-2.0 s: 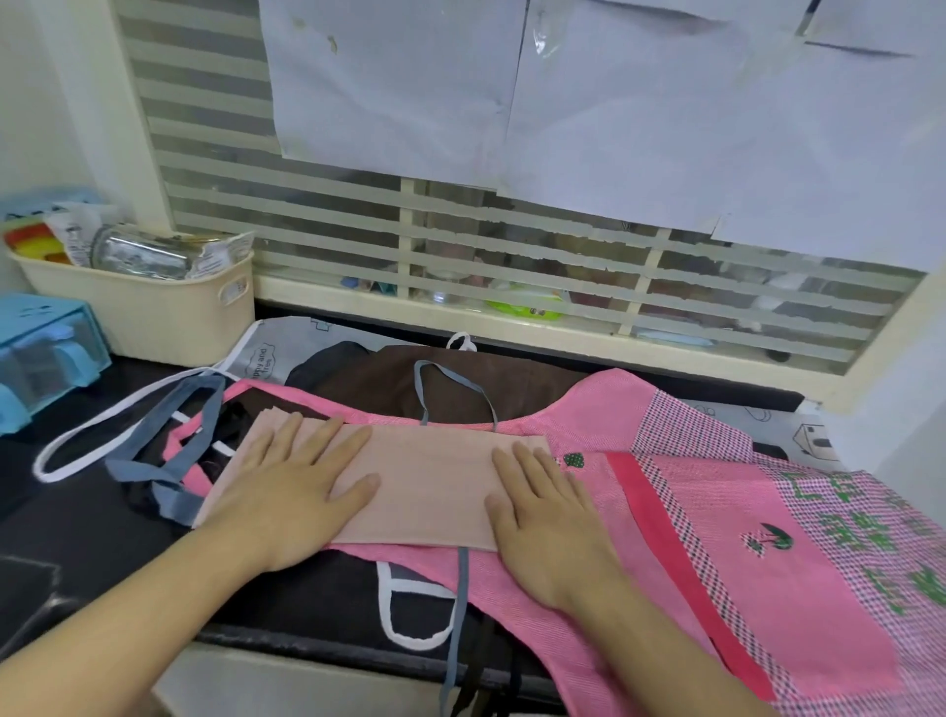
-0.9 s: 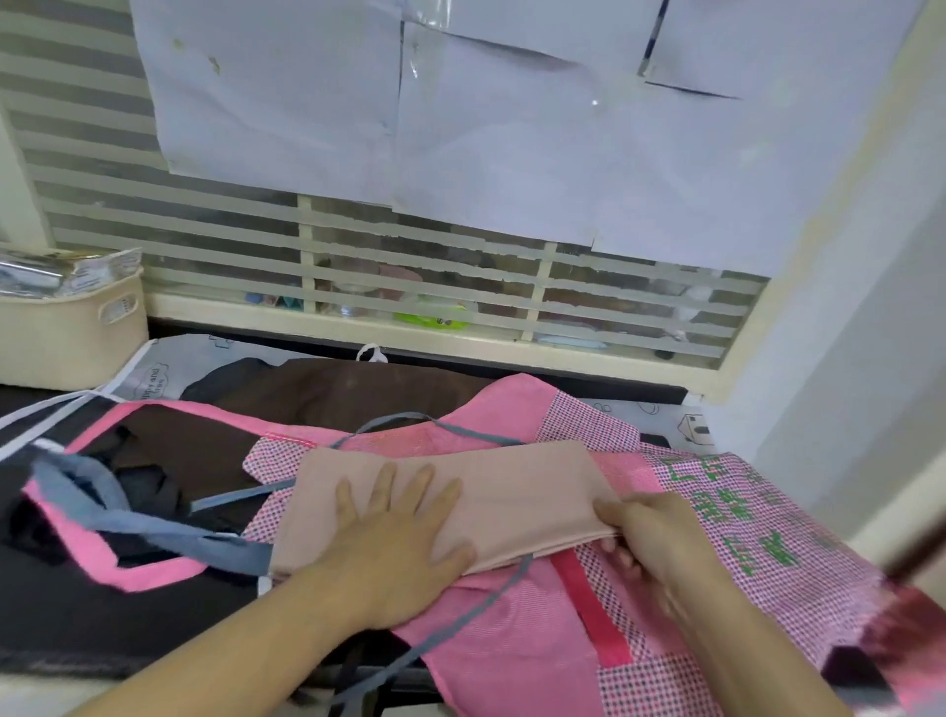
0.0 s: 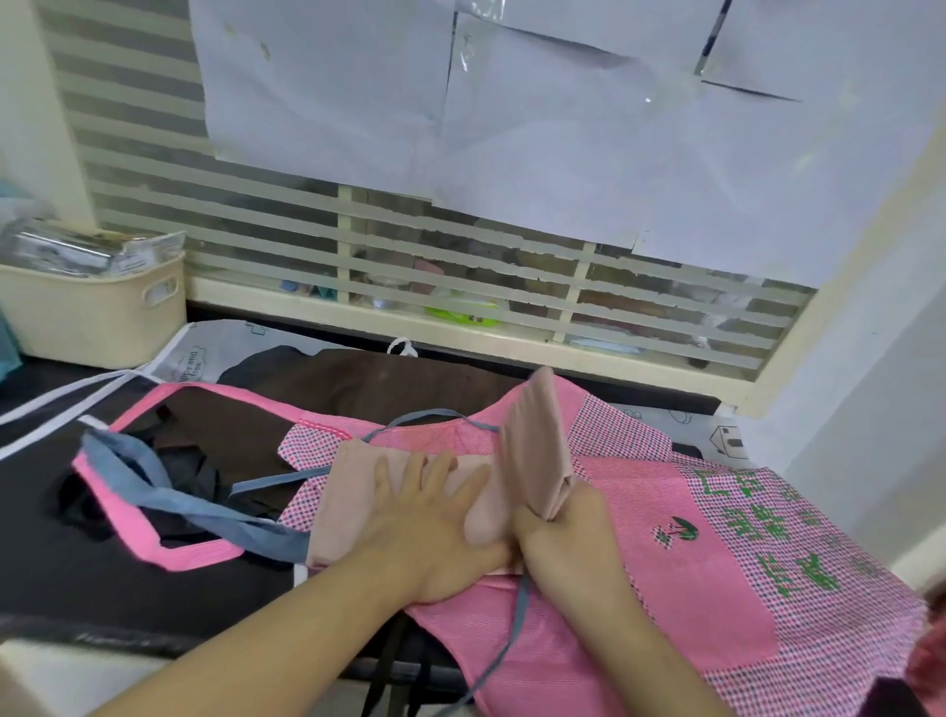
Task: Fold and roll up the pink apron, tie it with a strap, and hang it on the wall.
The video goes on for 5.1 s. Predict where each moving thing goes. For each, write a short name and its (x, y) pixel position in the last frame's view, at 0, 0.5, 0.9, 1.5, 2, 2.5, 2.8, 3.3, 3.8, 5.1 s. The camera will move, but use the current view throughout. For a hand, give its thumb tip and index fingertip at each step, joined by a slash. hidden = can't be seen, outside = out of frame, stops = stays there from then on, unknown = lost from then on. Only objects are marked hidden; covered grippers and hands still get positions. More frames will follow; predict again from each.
pale pink apron with blue-gray straps: (458, 503) (405, 485) (386, 497) (401, 509) (400, 510) (404, 510) (402, 509) (411, 510) (399, 514) (400, 497)
left hand: (518, 542)/(487, 463) (399, 459)/(399, 452) (352, 479)/(355, 440) (406, 506)/(402, 441) (409, 503)/(406, 447) (410, 502)/(407, 447) (410, 502)/(407, 447) (423, 517)/(406, 447) (384, 523)/(402, 496) (373, 534)/(370, 510)
right hand: (530, 526)/(529, 528) (420, 513)/(419, 439) (408, 565)/(404, 545) (427, 497)/(433, 446) (428, 500)/(425, 454) (432, 499)/(434, 455) (430, 499)/(433, 451) (457, 493)/(467, 448) (444, 514)/(440, 475) (477, 488)/(478, 522)

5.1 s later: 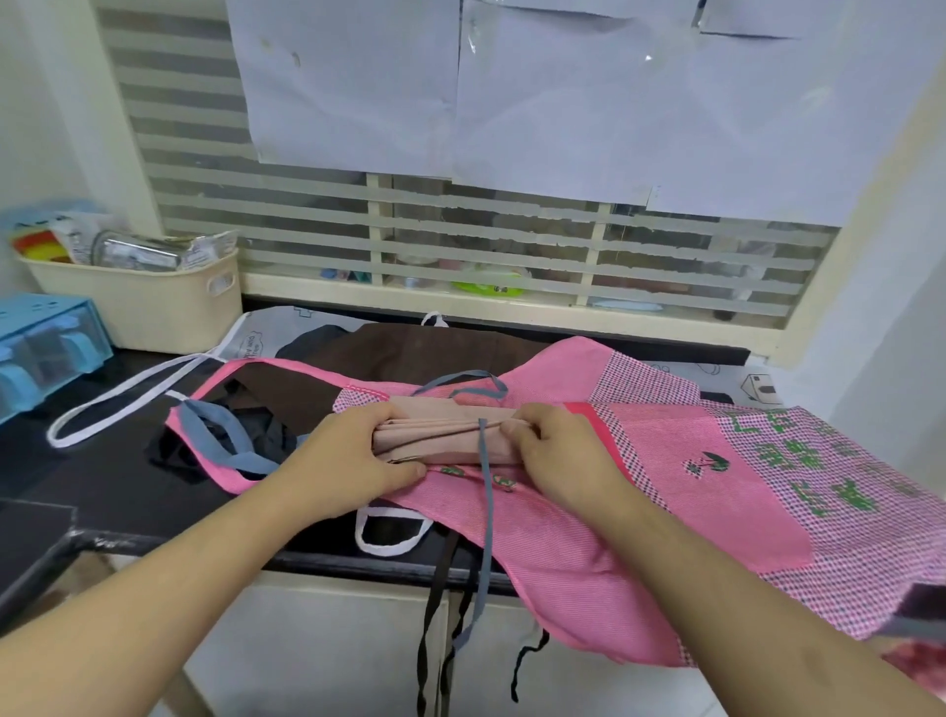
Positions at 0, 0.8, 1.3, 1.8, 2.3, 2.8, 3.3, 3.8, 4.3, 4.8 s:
pale pink apron with blue-gray straps: (443, 433) (441, 432) (457, 429) (446, 425) (437, 432) (456, 430) (461, 432) (473, 367) (473, 389) (487, 388)
left hand: (422, 466)/(419, 444) (407, 406)/(389, 392) (461, 430)/(475, 427) (439, 437)/(458, 423) (401, 435)/(410, 415) (448, 427)/(456, 413) (449, 435)/(448, 400) (467, 367)/(445, 369) (469, 377)/(442, 381) (474, 370)/(480, 369)
right hand: (512, 425)/(515, 454) (508, 413)/(508, 420) (532, 403)/(523, 410) (436, 439)/(449, 403) (441, 452)/(454, 404) (446, 456)/(445, 413) (495, 412)/(504, 414) (493, 367)/(502, 355) (512, 352)/(506, 362) (555, 335)/(567, 332)

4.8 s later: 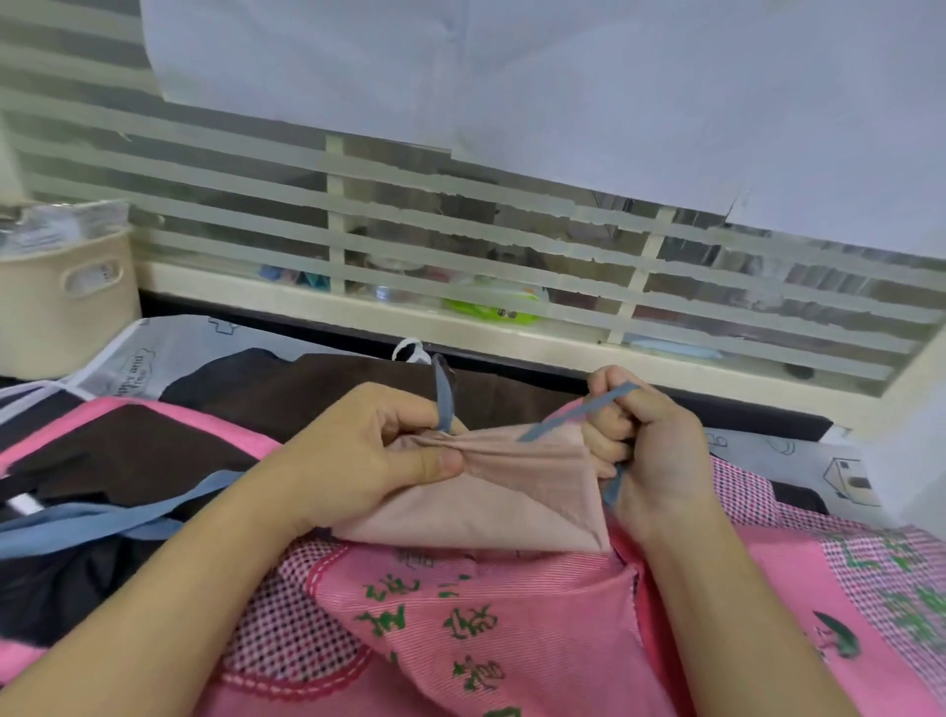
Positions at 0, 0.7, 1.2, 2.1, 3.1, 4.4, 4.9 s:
pale pink apron with blue-gray straps: (480, 491) (507, 489) (448, 454) (469, 454) (467, 476) (496, 391) (459, 453)
left hand: (461, 461)/(473, 459) (488, 465)/(503, 463) (447, 414)/(418, 442) (454, 399)/(469, 378) (424, 396)/(446, 386) unknown
right hand: (595, 407)/(616, 407) (524, 407)/(524, 427) (478, 428)/(490, 466) (504, 426)/(493, 423) (523, 421)/(488, 402) (547, 391)/(535, 383) (503, 430)/(485, 428)

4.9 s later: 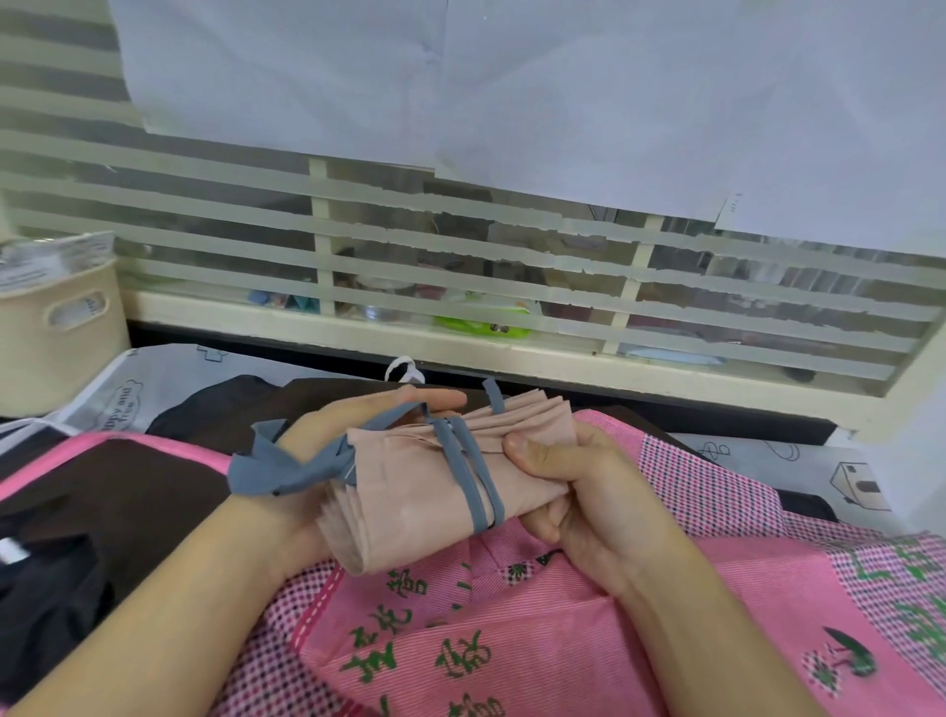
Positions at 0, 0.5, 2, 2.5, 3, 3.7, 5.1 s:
pale pink apron with blue-gray straps: (451, 479) (467, 503) (485, 489) (493, 442) (517, 478) (476, 506) (476, 512)
right hand: (495, 453)/(477, 451) (508, 472)/(496, 461) (546, 414)/(508, 445) (487, 498)/(482, 439) (500, 461)/(482, 438) (511, 455)/(493, 449) (520, 433)/(503, 447)

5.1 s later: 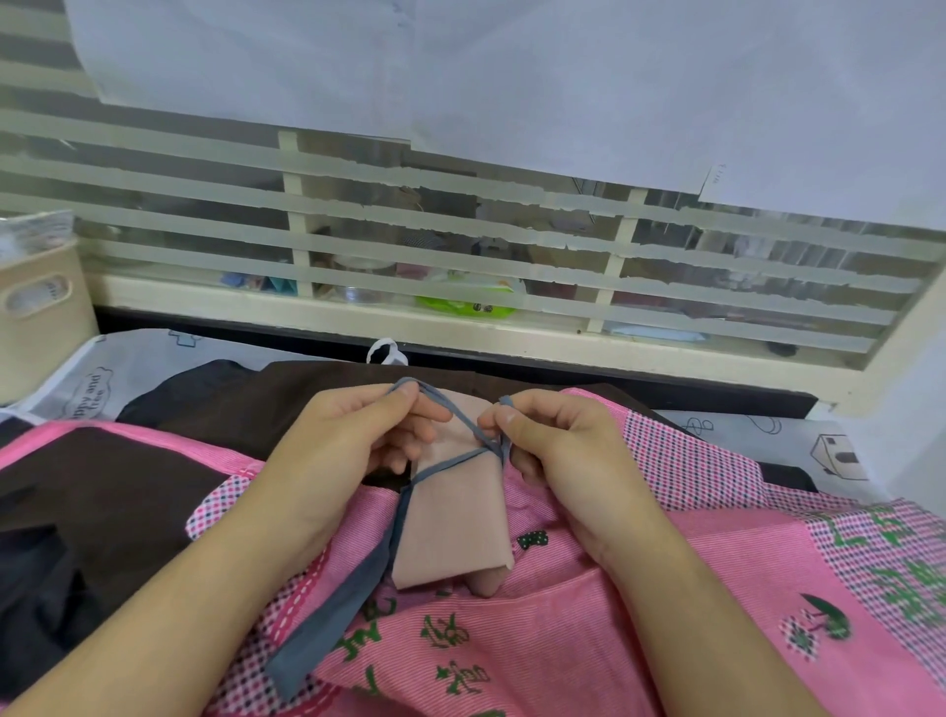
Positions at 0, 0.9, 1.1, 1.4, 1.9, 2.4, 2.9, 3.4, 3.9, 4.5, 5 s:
pale pink apron with blue-gray straps: (458, 491) (489, 470) (494, 475) (492, 502) (499, 533) (495, 515) (400, 367) (450, 459) (471, 518) (461, 537) (466, 546)
left hand: (408, 390)/(444, 419) (433, 421)/(414, 381) (421, 365)/(443, 391) (434, 399)/(435, 320) (493, 522)/(487, 465) (453, 490)/(468, 469) (368, 366)/(366, 345) (436, 443)/(431, 432) (469, 491)/(476, 474) (469, 469)/(470, 470) (483, 468)/(496, 497)
right hand: (502, 412)/(484, 426) (504, 449)/(494, 443) (514, 456)/(498, 447) (509, 477)/(487, 468) (481, 490)/(473, 477) (534, 399)/(522, 376) (497, 428)/(484, 447) (491, 420)/(502, 461) (488, 412)/(471, 408) (468, 430)/(432, 418) (484, 423)/(458, 431)

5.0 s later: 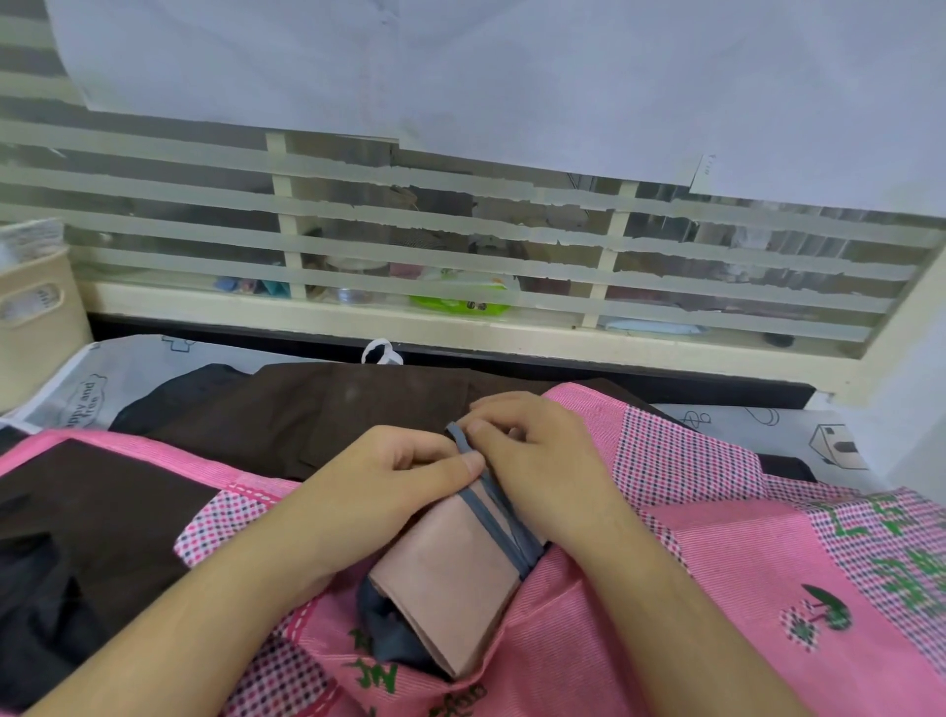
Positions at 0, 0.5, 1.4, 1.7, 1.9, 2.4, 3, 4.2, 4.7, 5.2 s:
pale pink apron with blue-gray straps: (461, 544) (448, 517) (444, 510) (444, 510) (448, 512) (452, 518) (446, 520) stops
left hand: (477, 465)/(491, 494) (432, 419)/(443, 458) (417, 428)/(433, 454) (426, 402)/(441, 431) (436, 424)/(448, 439) (437, 431)/(454, 444) (440, 425)/(455, 430) (452, 424)/(468, 432) (435, 413)/(454, 428) (438, 411)/(461, 439)
right hand: (477, 421)/(452, 429) (483, 425)/(470, 425) (482, 417)/(482, 455) (472, 445)/(474, 467) (472, 431)/(472, 454) (486, 418)/(469, 421) (458, 432)/(448, 446) (456, 438)/(447, 444) (459, 435)/(453, 441) (472, 407)/(469, 435)

